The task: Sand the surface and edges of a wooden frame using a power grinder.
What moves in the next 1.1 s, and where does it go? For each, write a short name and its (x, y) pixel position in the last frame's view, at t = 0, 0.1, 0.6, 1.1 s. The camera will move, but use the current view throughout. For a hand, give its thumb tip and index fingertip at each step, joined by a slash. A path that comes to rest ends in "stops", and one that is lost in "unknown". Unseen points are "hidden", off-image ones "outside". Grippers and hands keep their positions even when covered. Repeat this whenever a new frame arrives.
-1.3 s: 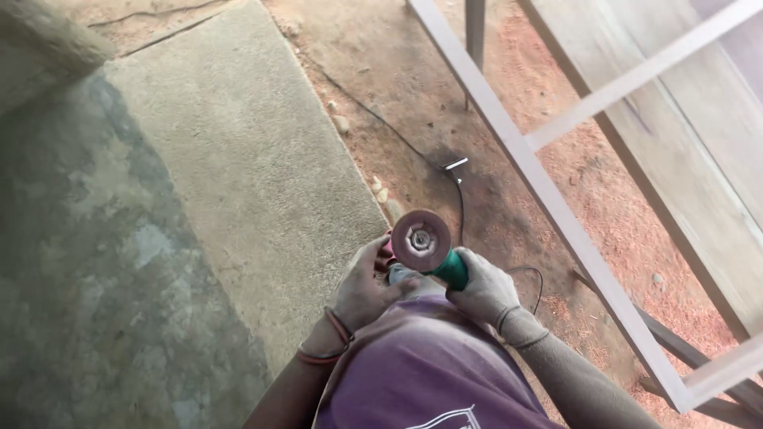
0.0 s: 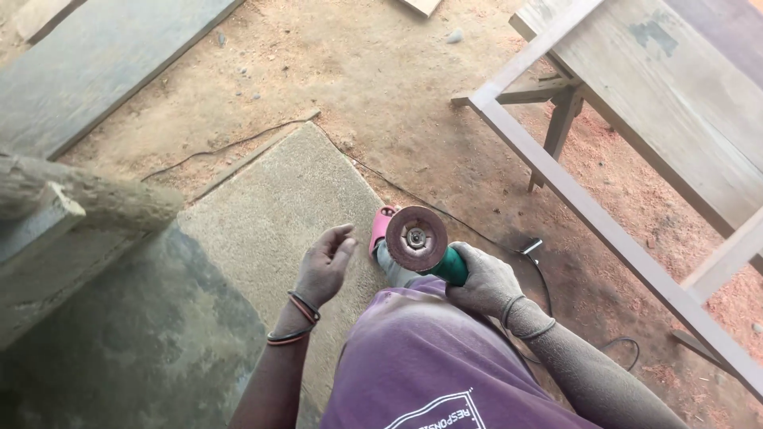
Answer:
green angle grinder with sanding disc: (430, 251) (425, 228) (402, 124) (397, 94)
left hand: (350, 242)/(353, 230) (328, 240)/(321, 225) (269, 270)/(269, 277) (287, 92)/(287, 82)
right hand: (449, 288)/(446, 255) (439, 265)/(439, 231) (404, 158)/(413, 138) (380, 123)/(398, 112)

